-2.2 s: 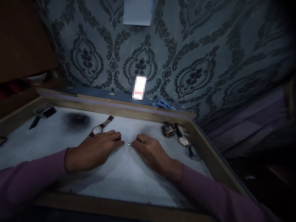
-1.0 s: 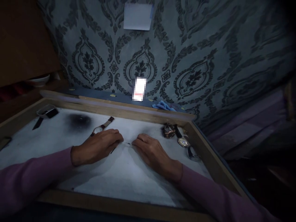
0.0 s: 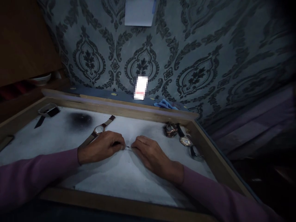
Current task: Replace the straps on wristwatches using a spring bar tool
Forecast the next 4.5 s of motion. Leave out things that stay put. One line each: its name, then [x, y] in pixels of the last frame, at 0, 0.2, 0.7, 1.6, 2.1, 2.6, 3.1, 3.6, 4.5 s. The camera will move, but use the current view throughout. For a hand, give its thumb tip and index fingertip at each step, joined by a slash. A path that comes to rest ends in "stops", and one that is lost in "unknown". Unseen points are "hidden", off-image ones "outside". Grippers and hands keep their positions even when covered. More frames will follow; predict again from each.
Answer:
thin silver spring bar tool: [129, 147] [130, 146] [130, 146] [137, 138] [139, 137] [138, 141] [137, 144] [140, 140] [138, 142]
left hand: [123, 145]/[125, 150] [124, 145]/[125, 149] [126, 144]/[125, 149] [127, 146]/[126, 149] [125, 146]/[127, 147] [124, 144]/[127, 145] [125, 144]/[127, 146] [124, 144]/[127, 146] [122, 151]/[131, 156]
right hand: [134, 146]/[132, 152] [134, 146]/[133, 150] [134, 147]/[132, 151] [134, 138]/[134, 139] [136, 133]/[137, 140] [136, 138]/[138, 146] [135, 142]/[138, 149] [138, 136]/[140, 145] [137, 139]/[139, 146]

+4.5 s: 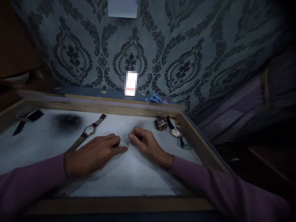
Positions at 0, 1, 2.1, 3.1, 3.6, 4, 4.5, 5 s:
thin silver spring bar tool: [130, 139] [133, 145] [132, 146] [130, 146] stops
left hand: [114, 149]/[124, 154] [112, 146]/[129, 145] [115, 148]/[120, 153] [117, 149]/[122, 152] [114, 150]/[122, 153] [115, 148]/[120, 150] [108, 149]/[120, 150] [107, 147]/[122, 149]
right hand: [129, 135]/[131, 142] [135, 145]/[136, 148] [135, 146]/[137, 150] [133, 146]/[137, 151] [133, 145]/[136, 151] [133, 145]/[136, 151] [132, 145]/[135, 150] [132, 143]/[134, 149]

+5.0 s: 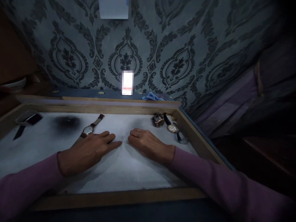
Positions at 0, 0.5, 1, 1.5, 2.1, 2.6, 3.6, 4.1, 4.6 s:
thin silver spring bar tool: [127, 142] [126, 141] [124, 143] [123, 144] [124, 142] [130, 138] [124, 136] stops
left hand: [106, 145]/[120, 147] [105, 143]/[116, 147] [115, 142]/[118, 146] [115, 143]/[117, 148] [118, 141]/[117, 147] [119, 140]/[117, 145] [117, 138]/[116, 144] [116, 138]/[114, 144] [113, 139]/[116, 144]
right hand: [130, 141]/[132, 146] [128, 141]/[130, 144] [126, 143]/[128, 146] [126, 144]/[126, 147] [125, 141]/[125, 145] [121, 140]/[124, 138] [123, 132]/[131, 145] [121, 136]/[125, 140] [122, 139]/[126, 142]

